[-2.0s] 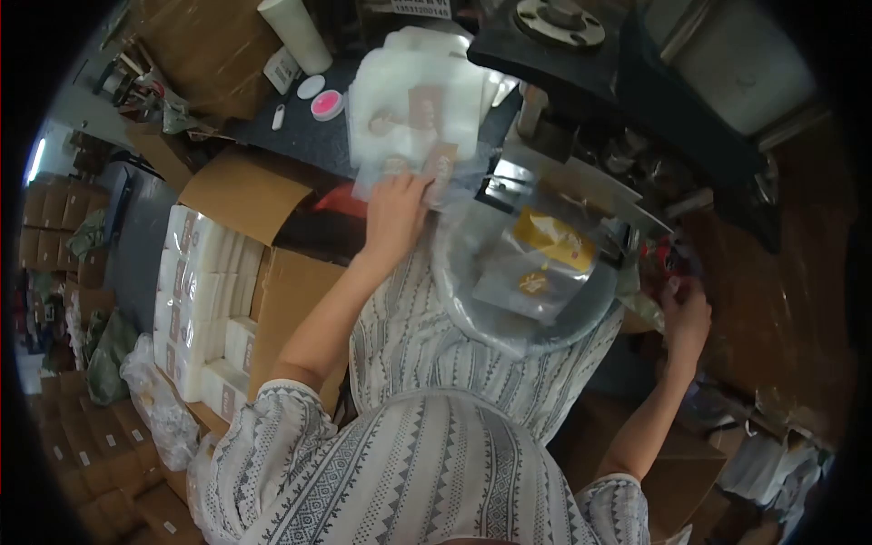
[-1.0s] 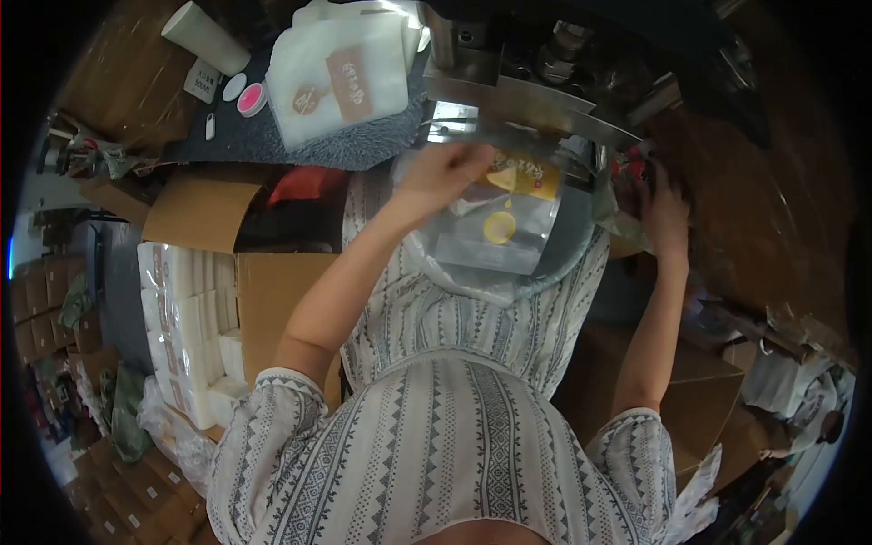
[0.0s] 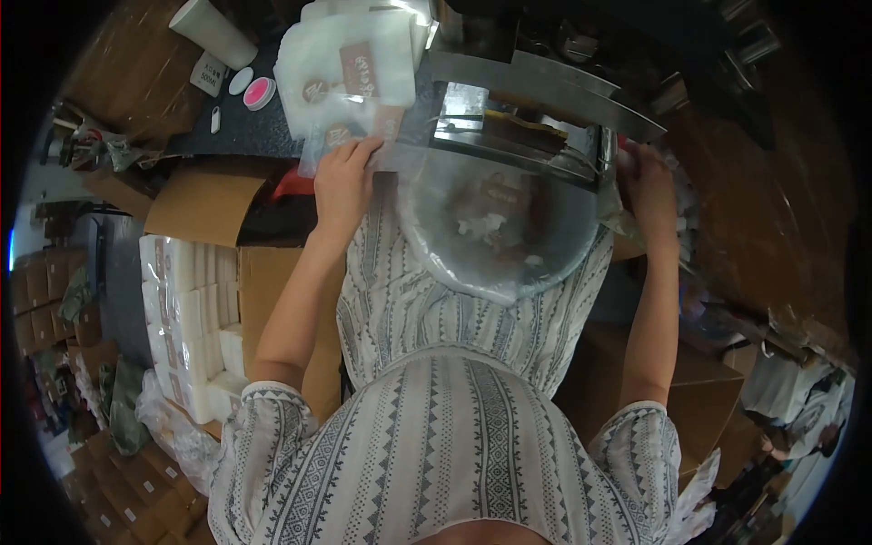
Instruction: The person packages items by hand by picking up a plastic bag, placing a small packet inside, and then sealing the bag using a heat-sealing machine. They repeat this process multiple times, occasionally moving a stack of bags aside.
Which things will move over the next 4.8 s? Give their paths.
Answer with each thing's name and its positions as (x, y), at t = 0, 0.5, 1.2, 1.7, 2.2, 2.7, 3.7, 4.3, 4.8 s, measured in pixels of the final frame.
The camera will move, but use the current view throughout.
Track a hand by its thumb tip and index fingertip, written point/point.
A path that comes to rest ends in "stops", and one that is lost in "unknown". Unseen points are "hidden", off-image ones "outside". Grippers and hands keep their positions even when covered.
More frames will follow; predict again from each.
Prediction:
clear pouch with gold label: (365, 134) (407, 175) (509, 195) (509, 195) hidden hidden hidden hidden hidden
clear pouch with gold label: (345, 75) (345, 75) (345, 75) (374, 125) (462, 197) (510, 208) hidden hidden hidden
clear pouch with gold label: hidden hidden hidden hidden (356, 88) (356, 88) (506, 213) (511, 195) hidden
clear pouch with gold label: hidden hidden hidden hidden hidden hidden (348, 81) (354, 138) (495, 221)
left hand: (370, 162)/(377, 143) (424, 188)/(427, 178) (466, 120)/(442, 105) (367, 163)/(367, 150) (444, 197)/(445, 189) (504, 153)/(501, 164) (519, 171)/(515, 178) (376, 160)/(371, 148) (494, 202)/(491, 199)
right hand: (626, 159)/(631, 143) (559, 187)/(547, 162) (654, 213)/(664, 205) (654, 205)/(657, 190) (535, 194)/(543, 180) (629, 187)/(632, 175) (580, 167)/(591, 147) (636, 190)/(632, 175) (551, 171)/(552, 143)

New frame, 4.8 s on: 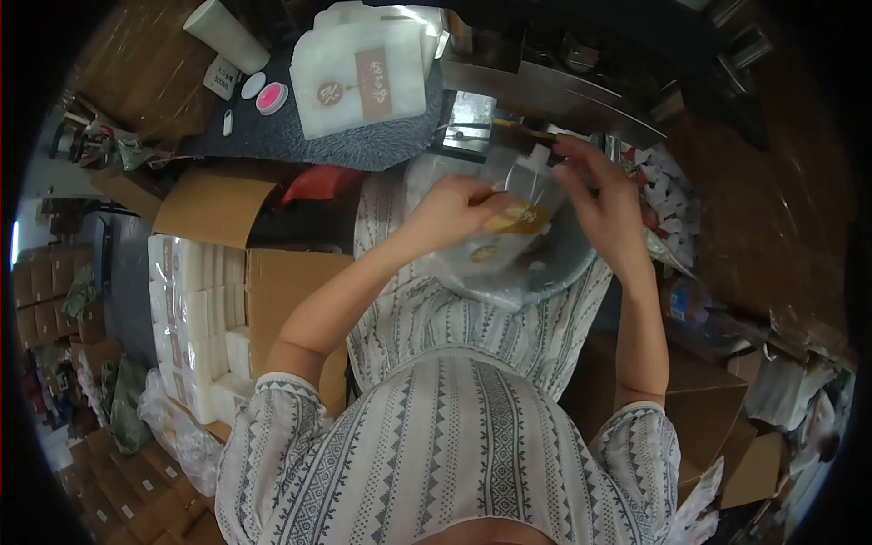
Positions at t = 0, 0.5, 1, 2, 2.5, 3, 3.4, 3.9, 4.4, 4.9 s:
clear pouch with gold label: (501, 225) (516, 199) (516, 199) hidden hidden hidden hidden hidden hidden hidden
clear pouch with gold label: (360, 84) (361, 82) (410, 173) (518, 196) hidden hidden hidden hidden hidden hidden
clear pouch with gold label: hidden hidden (362, 84) (374, 136) (478, 216) (518, 197) (518, 197) hidden hidden hidden
clear pouch with gold label: hidden hidden hidden hidden (362, 83) (362, 83) (374, 130) (427, 184) (512, 209) (515, 204)
clear pouch with gold label: hidden hidden hidden hidden hidden hidden hidden (379, 101) (379, 101) (377, 128)
left hand: (501, 208)/(498, 205) (408, 102)/(376, 77) (394, 184)/(398, 170) (406, 171)/(397, 140) (464, 219)/(465, 209) (433, 110)/(399, 79) (388, 171)/(390, 136) (431, 192)/(435, 183) (514, 159)/(515, 169) (398, 171)/(394, 132)
right hand: (556, 177)/(557, 150) (648, 206)/(660, 198) (550, 183)/(549, 162) (650, 199)/(654, 187) (527, 191)/(522, 160) (646, 194)/(649, 180) (642, 190)/(641, 171) (546, 191)/(543, 165) (616, 183)/(620, 172) (634, 171)/(637, 156)

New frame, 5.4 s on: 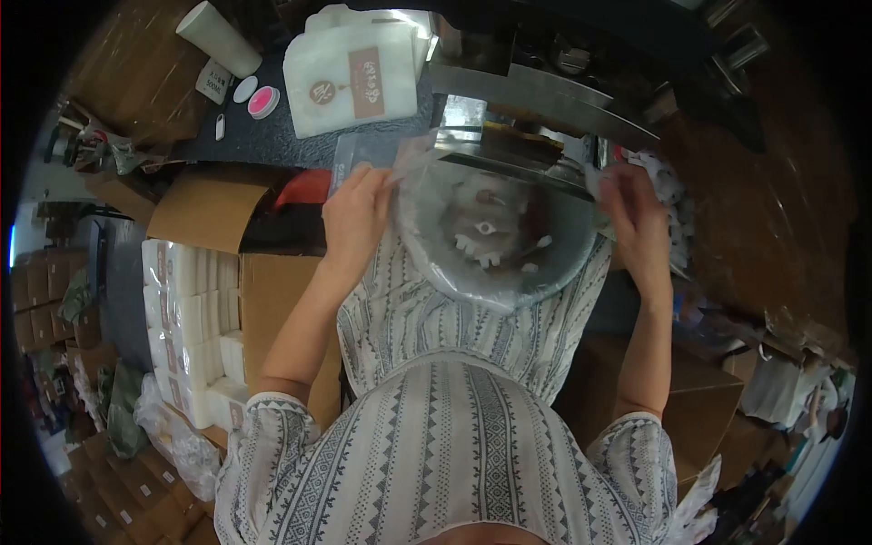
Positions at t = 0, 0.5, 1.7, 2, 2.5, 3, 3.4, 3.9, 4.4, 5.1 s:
clear pouch with gold label: (381, 161) (489, 219) hidden hidden hidden hidden hidden hidden hidden hidden
clear pouch with gold label: (352, 83) (352, 83) (424, 189) (490, 227) (505, 200) (505, 200) hidden hidden hidden hidden
clear pouch with gold label: hidden hidden (368, 109) (368, 109) (368, 109) (368, 150) (456, 208) (506, 216) (503, 206) hidden
clear pouch with gold label: hidden hidden hidden hidden hidden (351, 84) (351, 84) (351, 84) (370, 149) (462, 215)
white plastic spout: (597, 180) (527, 171) hidden hidden hidden hidden hidden hidden hidden hidden
white plastic spout: hidden hidden (500, 178) (527, 158) (525, 147) (523, 135) hidden hidden hidden hidden
white plastic spout: hidden hidden hidden hidden hidden hidden hidden hidden (548, 173) (511, 198)
left hand: (389, 181)/(388, 177) (482, 215)/(478, 212) (402, 204)/(404, 196) (482, 219)/(475, 225) (431, 140)/(413, 112) (368, 178)/(369, 166) (448, 218)/(449, 210) (499, 165)/(498, 179) (379, 178)/(376, 174) (448, 225)/(451, 213)
right hand: (605, 185)/(605, 174) (550, 181)/(554, 152) (506, 189)/(500, 164) (551, 177)/(555, 150) (641, 211)/(655, 202) (648, 191)/(656, 186) (510, 221)/(517, 185) (636, 205)/(646, 193) (553, 183)/(555, 163) (518, 209)/(512, 188)

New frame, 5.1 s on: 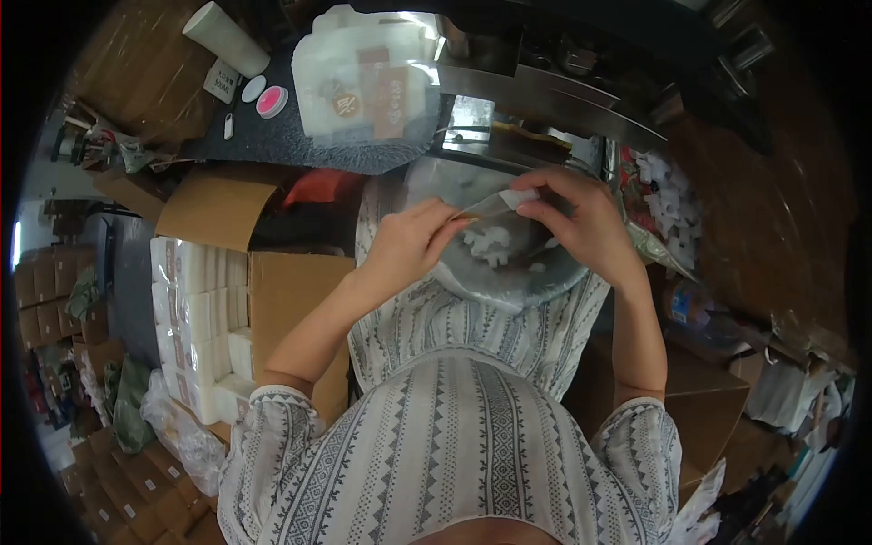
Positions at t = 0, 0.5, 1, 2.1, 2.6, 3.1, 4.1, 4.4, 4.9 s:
clear pouch with gold label: (470, 215) (485, 222) (518, 215) hidden hidden hidden hidden hidden hidden
clear pouch with gold label: (376, 104) (376, 104) (376, 104) (520, 211) (519, 207) hidden hidden hidden hidden
clear pouch with gold label: hidden hidden hidden (362, 84) (380, 130) (396, 177) (510, 214) (510, 214) hidden
clear pouch with gold label: hidden hidden hidden hidden hidden (379, 112) (377, 135) (397, 182) (516, 208)
white plastic spout: (519, 199) (538, 206) hidden hidden hidden hidden hidden hidden hidden
left hand: (456, 225)/(460, 213) (474, 227)/(473, 216) (487, 155)/(480, 153) (527, 163)/(524, 172) (423, 171)/(403, 128) (408, 192)/(408, 182) (405, 164)/(397, 140) (405, 193)/(405, 186) (525, 154)/(525, 167)
right hand: (525, 210)/(520, 188) (542, 220)/(535, 197) (647, 211)/(653, 194) (600, 193)/(605, 168) (639, 194)/(644, 176) (610, 188)/(608, 169) (637, 197)/(634, 183) (515, 192)/(516, 167) (608, 205)/(611, 181)

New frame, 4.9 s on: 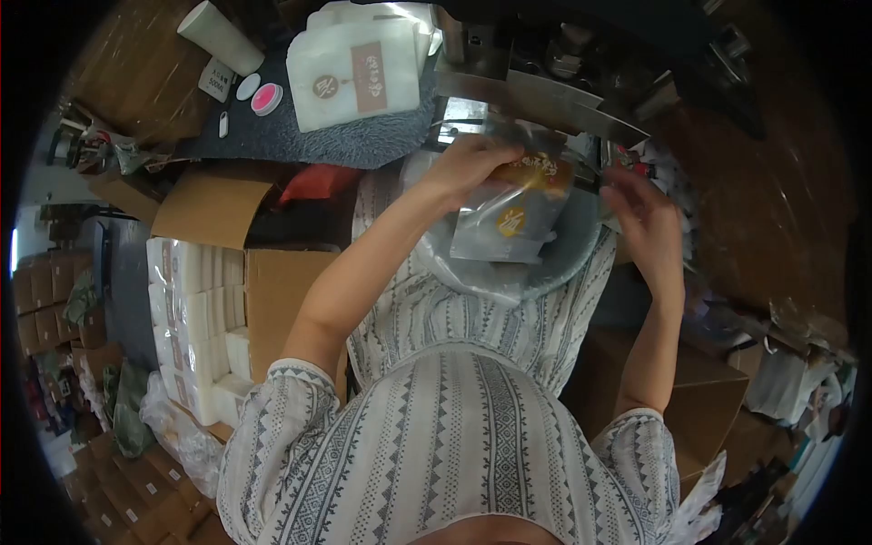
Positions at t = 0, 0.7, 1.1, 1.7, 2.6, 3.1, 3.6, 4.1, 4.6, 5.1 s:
clear pouch with gold label: (354, 78) (383, 162) (453, 187) (508, 194) hidden hidden hidden hidden hidden hidden
clear pouch with gold label: hidden (356, 78) (356, 78) (356, 78) (446, 192) (510, 200) (513, 199) hidden hidden hidden
clear pouch with gold label: hidden hidden hidden hidden (355, 77) (355, 77) (375, 122) (406, 169) (509, 218) (510, 197)
white plastic spout: hidden (585, 169) (513, 196) hidden hidden hidden hidden hidden hidden hidden
white plastic spout: hidden hidden hidden hidden hidden hidden hidden (584, 178) (533, 133) hidden
left hand: (520, 145)/(521, 159) (395, 172)/(390, 171) (460, 205)/(457, 198) (478, 136)/(472, 140) (447, 204)/(450, 196) (515, 153)/(516, 165) (410, 160)/(396, 125) (419, 182)/(420, 174) (504, 176)/(502, 183) (412, 145)/(393, 110)
right hand: (605, 195)/(607, 171) (608, 175)/(605, 159) (533, 199)/(520, 174) (648, 183)/(652, 171) (522, 195)/(532, 162) (604, 175)/(617, 161) (647, 185)/(654, 170) (586, 188)/(594, 174) (587, 171)/(597, 152) (642, 180)/(643, 169)

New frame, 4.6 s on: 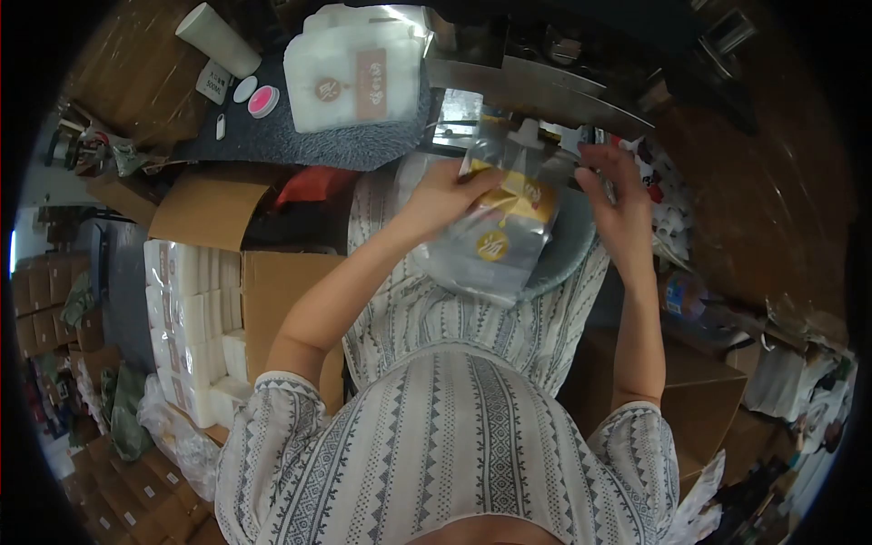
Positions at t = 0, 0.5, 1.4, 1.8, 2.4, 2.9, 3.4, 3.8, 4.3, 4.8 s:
clear pouch with gold label: (504, 218) (505, 197) hidden hidden hidden hidden hidden hidden hidden hidden
clear pouch with gold label: (357, 84) (368, 96) (508, 204) (506, 199) hidden hidden hidden hidden hidden hidden
clear pouch with gold label: hidden hidden (356, 83) (364, 88) (402, 174) (496, 209) (504, 212) (501, 211) (501, 211) hidden
clear pouch with gold label: hidden hidden hidden hidden (365, 88) (365, 88) (365, 88) (367, 89) (398, 174) (504, 206)
white plastic spout: hidden hidden hidden hidden (528, 168) (560, 169) (526, 129) hidden hidden hidden
left hand: (498, 176)/(496, 184) (408, 147)/(388, 112) (500, 167)/(501, 178) (419, 134)/(390, 97) (419, 186)/(416, 178) (493, 202)/(486, 198) (500, 173)/(499, 178) (414, 118)/(387, 90) (395, 187)/(397, 179) (505, 141)/(512, 159)
right hand: (580, 170)/(590, 151) (636, 180)/(637, 168) (584, 180)/(591, 153) (631, 180)/(634, 163) (538, 173)/(537, 154) (571, 176)/(572, 159) (586, 174)/(592, 153) (636, 199)/(639, 184) (489, 182)/(489, 152) (625, 163)/(634, 148)

